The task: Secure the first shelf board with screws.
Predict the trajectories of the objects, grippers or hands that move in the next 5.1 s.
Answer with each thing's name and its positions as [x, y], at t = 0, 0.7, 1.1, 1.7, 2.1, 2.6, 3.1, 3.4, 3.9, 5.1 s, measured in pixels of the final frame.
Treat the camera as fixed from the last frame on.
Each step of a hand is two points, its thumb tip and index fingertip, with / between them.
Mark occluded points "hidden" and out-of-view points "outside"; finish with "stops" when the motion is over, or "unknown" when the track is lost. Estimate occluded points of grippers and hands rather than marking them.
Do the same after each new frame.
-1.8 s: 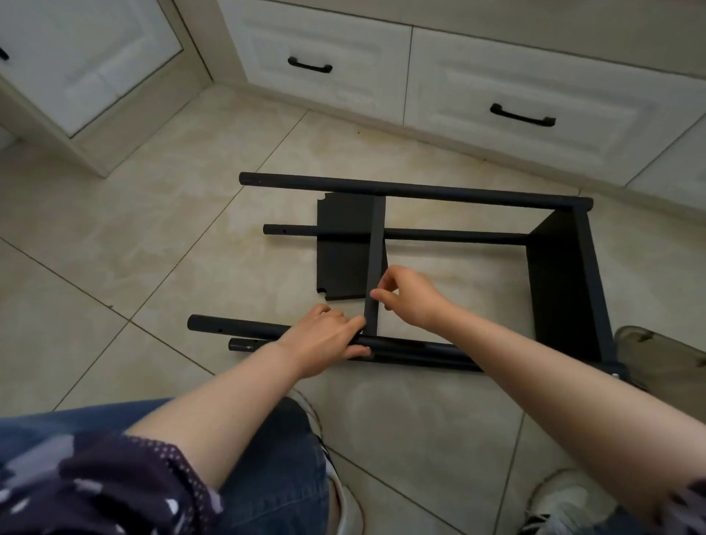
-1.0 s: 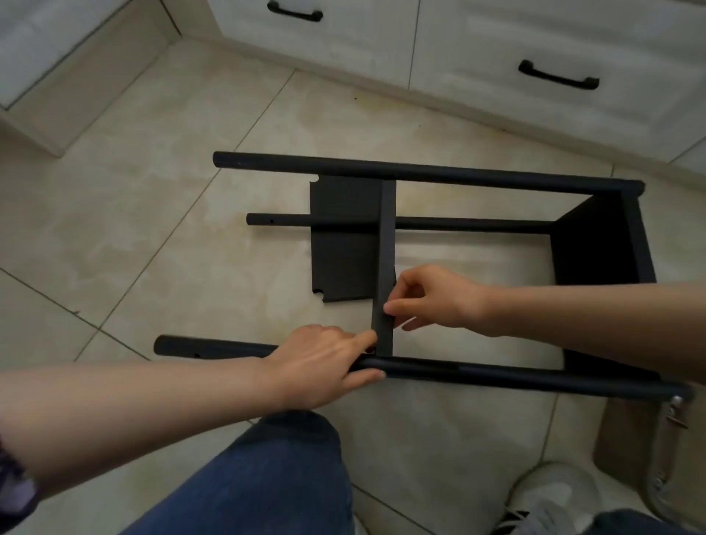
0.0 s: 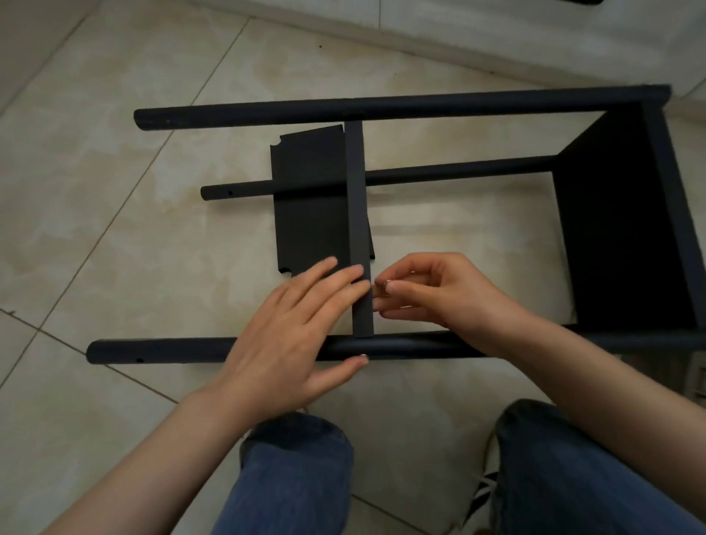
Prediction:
left hand: [367, 356]/[362, 278] [363, 362]/[367, 294] stops
right hand: [391, 287]/[377, 285] [371, 318]/[371, 325] [359, 326]/[358, 336] [361, 333]/[364, 346] [359, 337]/[372, 347] [360, 336]/[371, 344] [364, 335]/[373, 343] stops

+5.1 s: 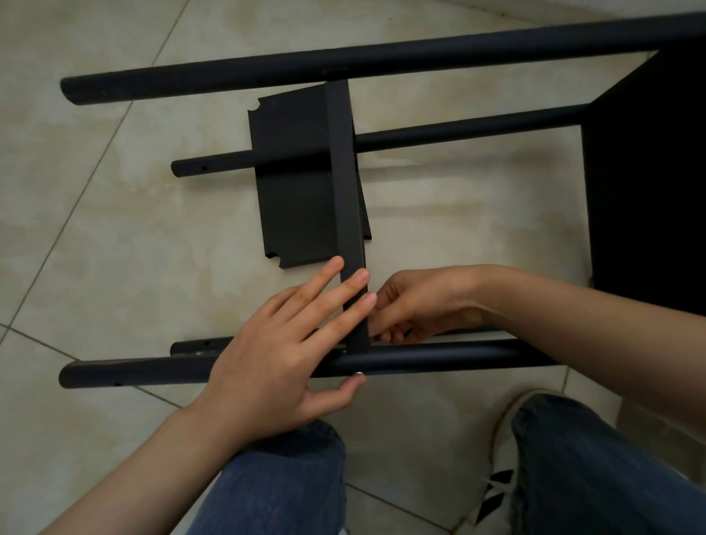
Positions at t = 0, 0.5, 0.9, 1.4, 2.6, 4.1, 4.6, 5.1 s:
black shelf rack: [347, 214] [349, 214] [348, 214] [348, 213] [347, 214] [352, 225] [355, 209] [359, 121]
left hand: [363, 368]/[367, 289] [364, 367]/[367, 288] [363, 366]/[365, 288] [365, 365]/[367, 288] [364, 366]/[366, 289] [268, 360]/[288, 333] [253, 319]/[259, 311] [185, 172]/[205, 163]
right hand: [361, 338]/[373, 343] [358, 339]/[368, 346] [360, 338]/[368, 347] [361, 338]/[369, 346] [364, 336]/[362, 346] [410, 348]/[386, 319] [430, 327]/[405, 307] [464, 262]/[411, 226]

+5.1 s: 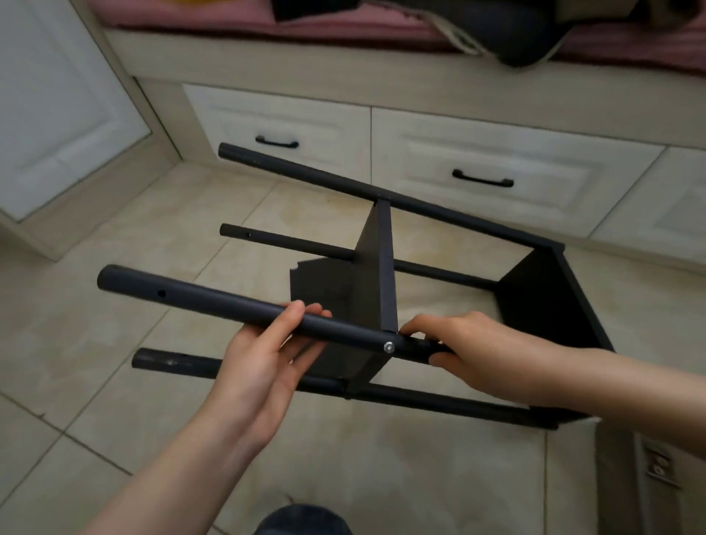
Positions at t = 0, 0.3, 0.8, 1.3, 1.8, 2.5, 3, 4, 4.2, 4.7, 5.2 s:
black shelf rack: [372, 289] [396, 248] [511, 216] [647, 299] [584, 299] outside outside [686, 336] [691, 338] [627, 317] [616, 315]
left hand: [298, 308]/[303, 304] [331, 225]/[333, 227] [507, 136]/[486, 155] [476, 223]/[488, 278] [443, 176]/[440, 234] [515, 88]/[513, 131] [486, 86]/[478, 121] [486, 348]/[448, 391] [700, 443]/[658, 399] [652, 428]/outside [698, 444]/[704, 348]
right hand: [426, 357]/[397, 337] [444, 334]/[419, 305] [511, 387]/[474, 315] outside outside outside outside outside outside outside outside

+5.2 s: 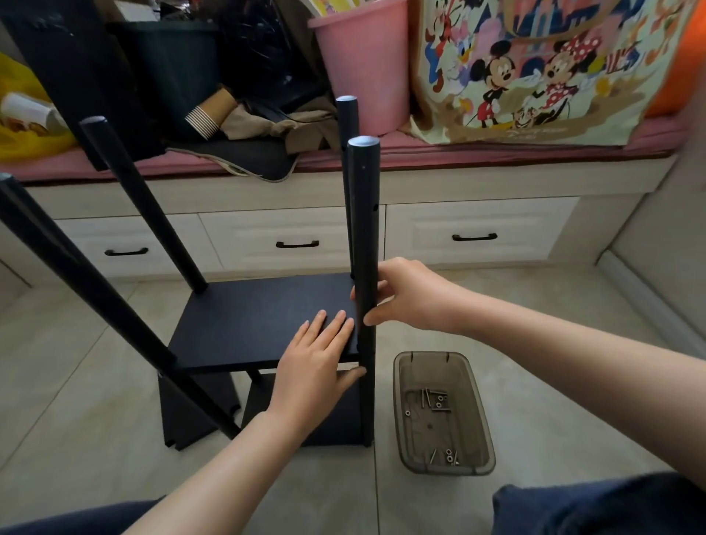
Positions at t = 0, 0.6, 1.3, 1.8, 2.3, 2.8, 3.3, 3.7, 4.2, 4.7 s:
translucent plastic hardware box: [441, 411] [441, 411] [441, 410] [412, 436] stops
silver screw: hidden hidden hidden hidden hidden hidden [389, 412] [387, 372] [372, 364] [371, 364]
left hand: [358, 371]/[346, 321] [362, 353]/[336, 320] [365, 356]/[336, 322] [364, 356]/[336, 322] [366, 357]/[337, 322] [365, 357]/[336, 323] [366, 359]/[338, 323] [349, 381]/[342, 355] [320, 356]/[329, 357] [332, 349]/[356, 356]
right hand: [364, 319]/[352, 295] [354, 320]/[350, 304] [391, 423]/[411, 429] [372, 437]/[380, 455] [397, 483]/[397, 483] [395, 480]/[397, 481] [393, 417]/[395, 419] [392, 368]/[396, 373] [378, 371]/[383, 371] [374, 369]/[379, 367]

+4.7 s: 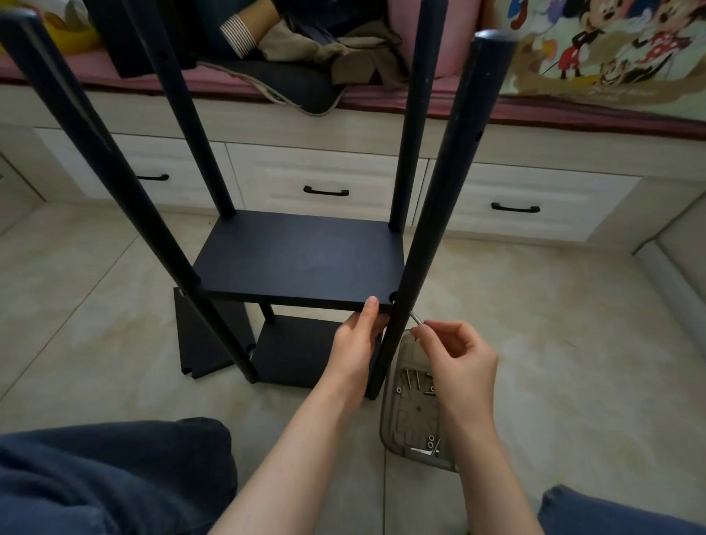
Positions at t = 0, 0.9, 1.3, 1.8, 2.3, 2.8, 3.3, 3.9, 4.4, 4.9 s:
black shelf rack: [303, 257] [303, 260] [304, 260] [302, 260] [296, 262] [291, 266] stops
silver screw: [416, 320] [413, 324] [407, 326] [409, 324] [397, 338] [387, 342] [383, 334] [382, 335] hidden hidden
left hand: [373, 300]/[394, 311] [373, 300]/[392, 309] [374, 301]/[392, 312] [370, 303]/[389, 315] [353, 310]/[372, 331] [350, 321]/[344, 307] [350, 317]/[343, 302] [349, 316]/[346, 305] [349, 318]/[350, 308] [359, 330]/[337, 307]
right hand: [419, 326]/[424, 324] [416, 326]/[420, 322] [413, 325]/[417, 322] [412, 330]/[416, 321] [391, 343]/[394, 315] [382, 346]/[379, 314] [379, 342]/[378, 309] [377, 343]/[377, 308] [376, 334]/[386, 286] [372, 338]/[374, 299]

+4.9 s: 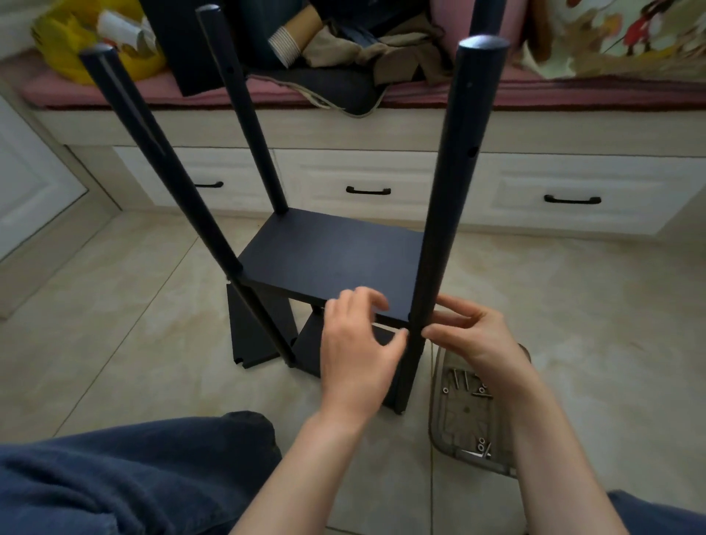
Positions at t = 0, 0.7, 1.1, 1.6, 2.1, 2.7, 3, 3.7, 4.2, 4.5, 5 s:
black shelf rack: [336, 261] [343, 258] [349, 260] [351, 266] [363, 265] [365, 264] [362, 266] [343, 263] [322, 245] [291, 227] [218, 227]
small metal nut: [446, 390] [446, 390] [446, 390] [446, 390] [446, 390] [454, 383] [458, 379] [429, 340] hidden hidden hidden
left hand: [409, 326]/[386, 303] [430, 332]/[420, 295] [429, 330]/[416, 282] [430, 336]/[414, 301] [431, 334]/[414, 296] [431, 334]/[411, 296] [429, 336]/[414, 296] [430, 336]/[410, 301] [419, 293]/[399, 257] [379, 239]/[364, 230] [257, 203]/[260, 214]
right hand: [421, 334]/[422, 296] [424, 289]/[426, 291] [415, 293]/[414, 309] [484, 353]/[477, 354] [458, 397]/[453, 387] [453, 396]/[446, 393] [454, 389]/[456, 381] [424, 330]/[418, 332] [415, 290]/[410, 294] [383, 238]/[380, 246] [294, 204]/[295, 211]

